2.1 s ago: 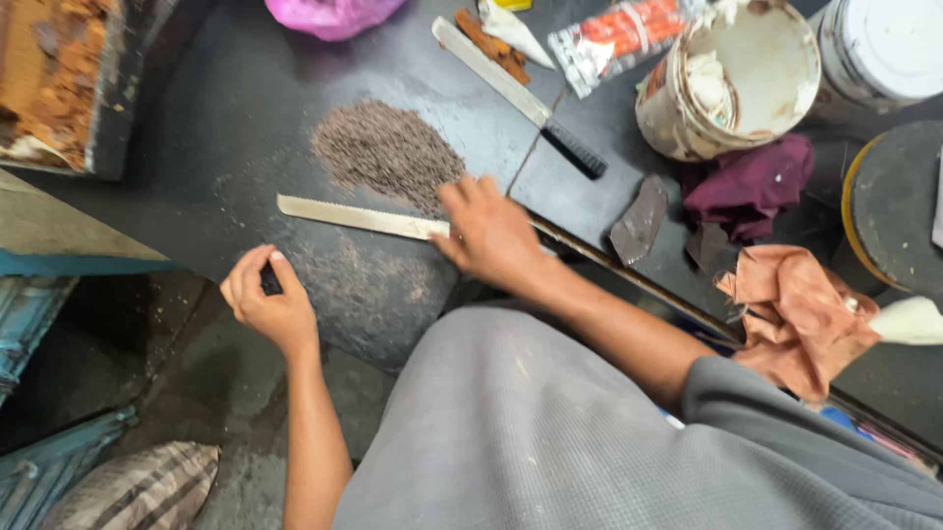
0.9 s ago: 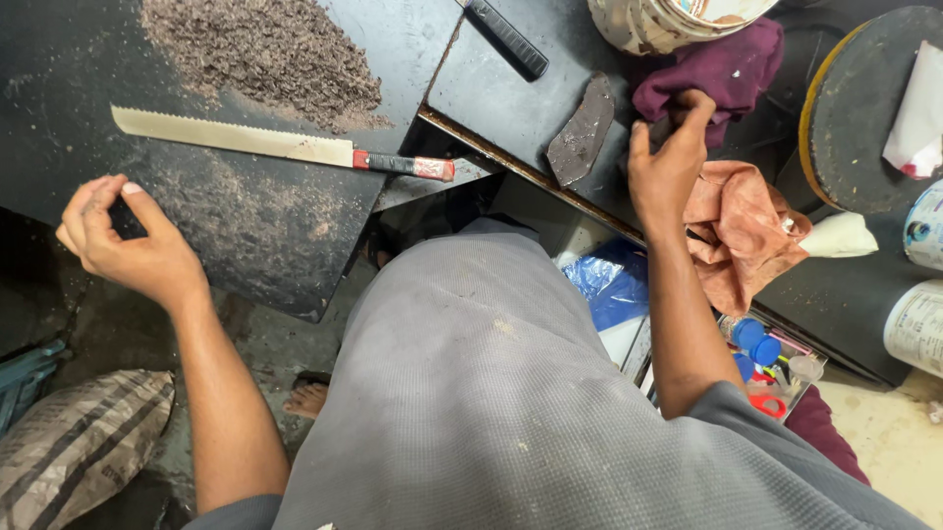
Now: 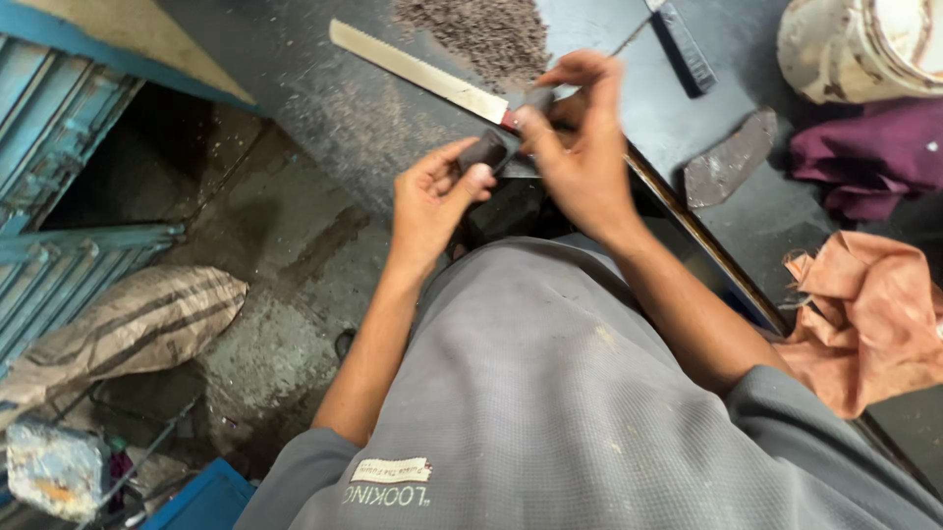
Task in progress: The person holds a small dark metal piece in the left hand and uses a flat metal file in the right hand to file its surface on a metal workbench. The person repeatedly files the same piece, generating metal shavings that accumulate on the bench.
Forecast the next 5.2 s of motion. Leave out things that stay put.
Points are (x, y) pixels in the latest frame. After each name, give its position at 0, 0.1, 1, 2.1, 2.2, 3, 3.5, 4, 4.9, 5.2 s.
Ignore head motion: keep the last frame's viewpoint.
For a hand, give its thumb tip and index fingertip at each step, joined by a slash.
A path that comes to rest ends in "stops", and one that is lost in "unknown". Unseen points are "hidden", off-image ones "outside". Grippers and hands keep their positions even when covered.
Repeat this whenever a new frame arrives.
long serrated knife with red and black handle: (454, 88) (454, 88) (467, 98) (426, 136) (426, 136) (416, 141) (409, 127) (426, 139) (419, 124) (438, 115)
small flat dark brown piece: (483, 153) (455, 147) (411, 134) (426, 134) (428, 133) (428, 135) (440, 133) (432, 128) (424, 132) (406, 145)
small angular dark brown chunk: (539, 103) (574, 76) (650, 77) stops
left hand: (484, 170)/(481, 140) (462, 163)/(454, 132) (417, 141)/(405, 116) (431, 129)/(424, 123) (430, 130)/(424, 124) (431, 131)/(429, 125) (436, 128)/(431, 123) (432, 123)/(429, 117) (424, 124)/(419, 124) (399, 159)/(399, 144)
right hand: (528, 116)/(569, 70) (558, 94)/(602, 52) (517, 151)/(510, 123) (471, 190)/(489, 163) (472, 189)/(489, 167) (477, 180)/(480, 166) (461, 164)/(464, 150) (479, 191)/(485, 165) (458, 175)/(469, 150) (466, 165)/(489, 149)

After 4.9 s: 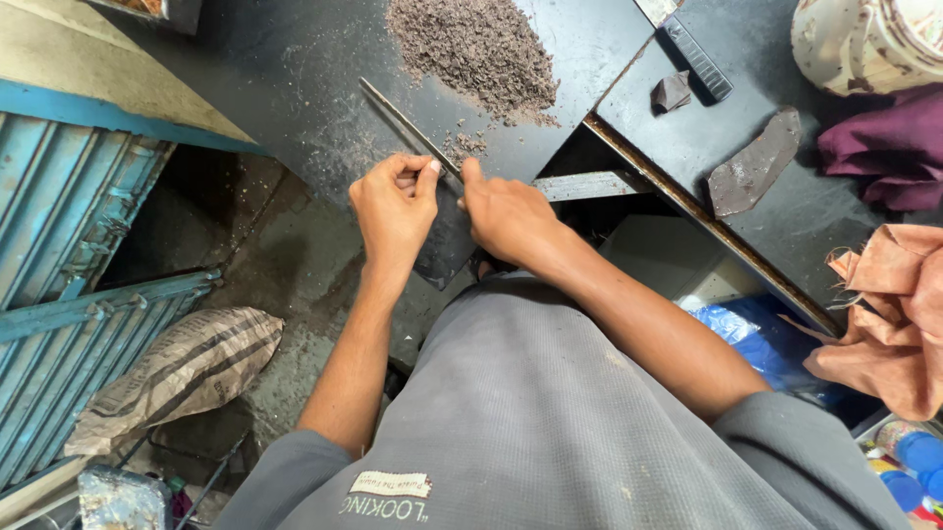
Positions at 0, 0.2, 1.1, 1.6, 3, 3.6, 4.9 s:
long serrated knife with red and black handle: (432, 149) (447, 143) (452, 175) (452, 173) (450, 171) (450, 163) (445, 154)
small flat dark brown piece: (433, 171) (416, 185) (426, 191) (424, 181) (442, 188) (444, 183) (450, 172)
left hand: (432, 164)/(427, 163) (411, 199)/(410, 184) (420, 196)/(407, 185) (428, 172)/(416, 165) (435, 197)/(437, 174) (452, 185)/(435, 163) (458, 173)/(447, 159)
right hand: (471, 207)/(480, 182) (477, 199)/(498, 182) (484, 221)/(502, 206) (503, 223)/(498, 192) (494, 248)/(499, 206) (500, 236)/(500, 207) (502, 226)/(503, 209)

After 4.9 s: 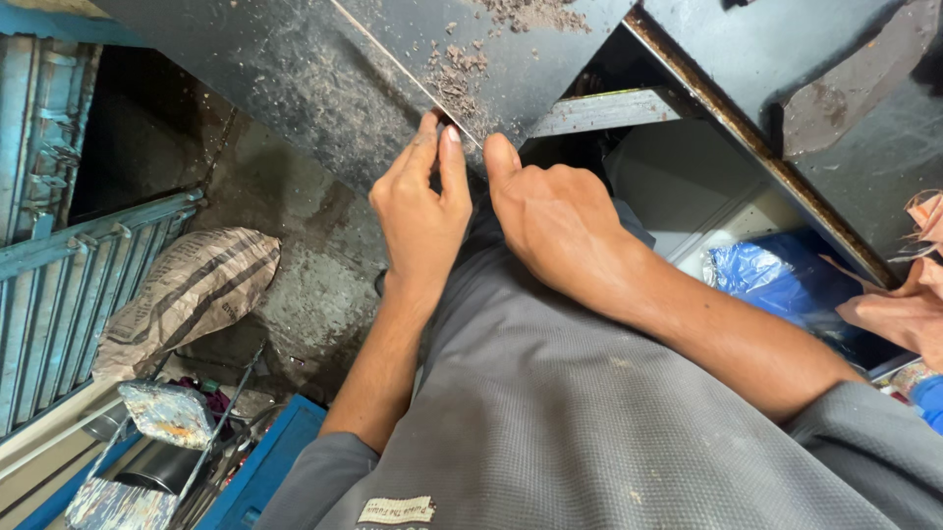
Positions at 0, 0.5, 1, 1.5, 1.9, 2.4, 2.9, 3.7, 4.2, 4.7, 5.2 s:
long serrated knife with red and black handle: (432, 100) (431, 105) (454, 119) (449, 114) (432, 98) (445, 114) (436, 99) (482, 109) (433, 162) (483, 63) (499, 119)
small flat dark brown piece: (441, 130) (439, 133) (438, 136) (436, 135) (440, 134) (435, 137) (451, 137) (355, 146) (346, 172) (350, 172) (408, 138)
left hand: (451, 132)/(436, 108) (447, 142)/(429, 119) (445, 142)/(431, 120) (447, 133)/(432, 114) (451, 136)/(435, 115) (445, 135)/(432, 117) (465, 133)/(448, 116) (310, 152)/(342, 140) (346, 173)/(333, 151) (361, 180)/(321, 149) (419, 161)/(402, 132)
right hand: (514, 196)/(515, 172) (503, 189)/(507, 167) (526, 217)/(525, 170) (518, 217)/(511, 174) (492, 176)/(499, 150) (504, 203)/(510, 168) (498, 179)/(502, 156) (500, 179)/(537, 130) (507, 204)/(500, 179) (561, 128)/(558, 110) (552, 167)/(561, 130)

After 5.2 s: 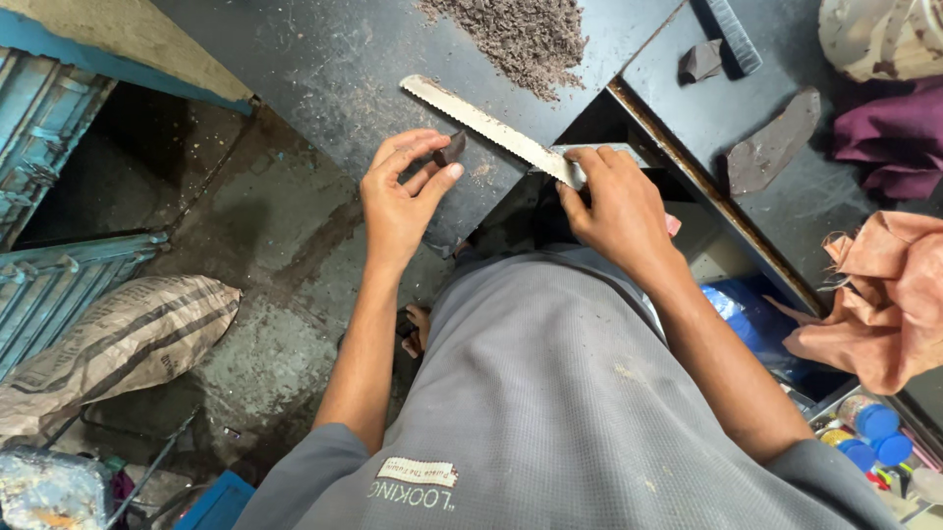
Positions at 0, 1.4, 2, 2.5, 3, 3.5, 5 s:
long serrated knife with red and black handle: (523, 146) (512, 141) (488, 137) (486, 132) (486, 130) (490, 129) (492, 142)
small flat dark brown piece: (451, 149) (483, 159) (479, 158) (485, 161) (490, 163) (496, 165) hidden
left hand: (456, 168)/(447, 143) (496, 174)/(473, 146) (481, 175)/(472, 151) (472, 176)/(480, 158) (473, 179)/(479, 154) (500, 180)/(491, 153) (477, 197)/(485, 169)
right hand: (561, 187)/(570, 159) (547, 196)/(561, 179) (538, 199)/(543, 185) (543, 201)/(543, 185) (533, 198)/(535, 185) (530, 204)/(534, 179) (541, 215)/(544, 194)

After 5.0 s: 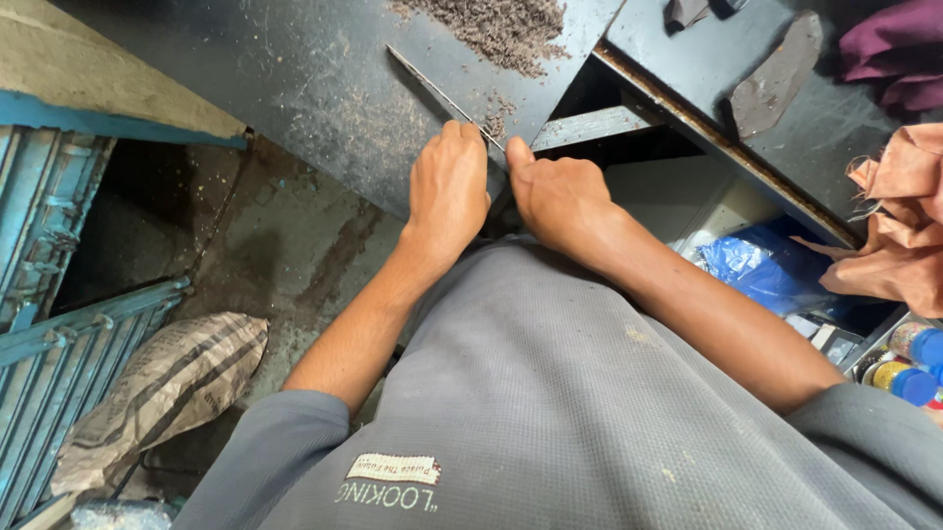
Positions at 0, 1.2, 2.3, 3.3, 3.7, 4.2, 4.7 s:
long serrated knife with red and black handle: (471, 122) (476, 125) (470, 124) (470, 120) (475, 118) (506, 75) (511, 72)
left hand: (467, 178)/(469, 149) (471, 168)/(474, 141) (483, 164)/(480, 139) (485, 165)/(483, 142) (490, 170)/(482, 148) (492, 167)/(473, 156) (495, 158)/(478, 137)
right hand: (534, 185)/(533, 164) (533, 179)/(535, 168) (529, 182)/(532, 168) (528, 180)/(529, 161) (536, 180)/(531, 150) (527, 150)/(546, 100) (568, 121)/(567, 102)

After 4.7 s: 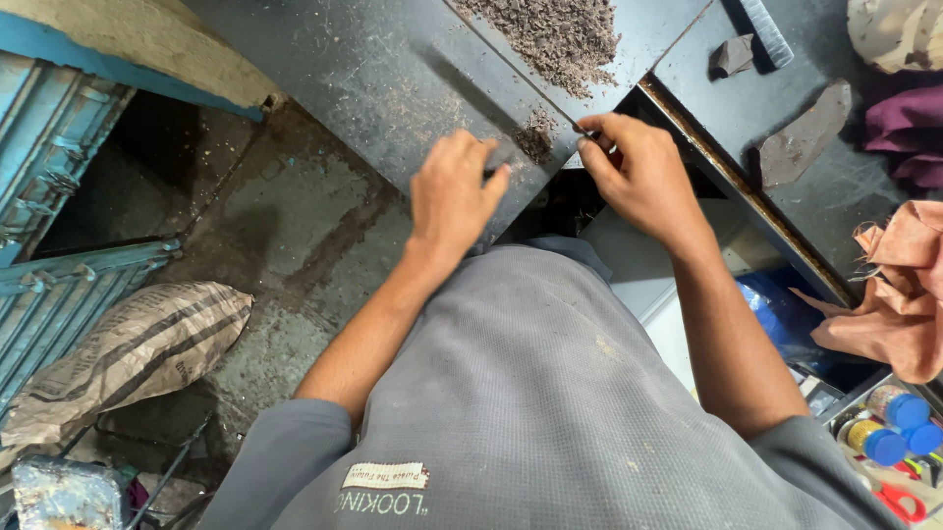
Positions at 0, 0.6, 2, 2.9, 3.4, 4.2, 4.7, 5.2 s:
long serrated knife with red and black handle: (535, 88) (563, 103) (606, 152) (597, 131) (635, 96) (666, 64) (649, 63) (635, 29)
small flat dark brown piece: (500, 156) (530, 120) (481, 120) (424, 110) (435, 109) (460, 117) (453, 112) (464, 108)
left hand: (507, 169)/(493, 146) (533, 153)/(544, 131) (484, 147)/(467, 103) (439, 122)/(422, 88) (454, 117)/(433, 87) (475, 126)/(454, 101) (470, 118)/(445, 95) (480, 115)/(455, 93)
right hand: (582, 145)/(584, 126) (601, 161)/(609, 137) (648, 201)/(649, 183) (619, 142)/(620, 132) (661, 159)/(671, 148) (682, 115)/(688, 106) (675, 111)/(679, 103) (668, 86)/(675, 71)

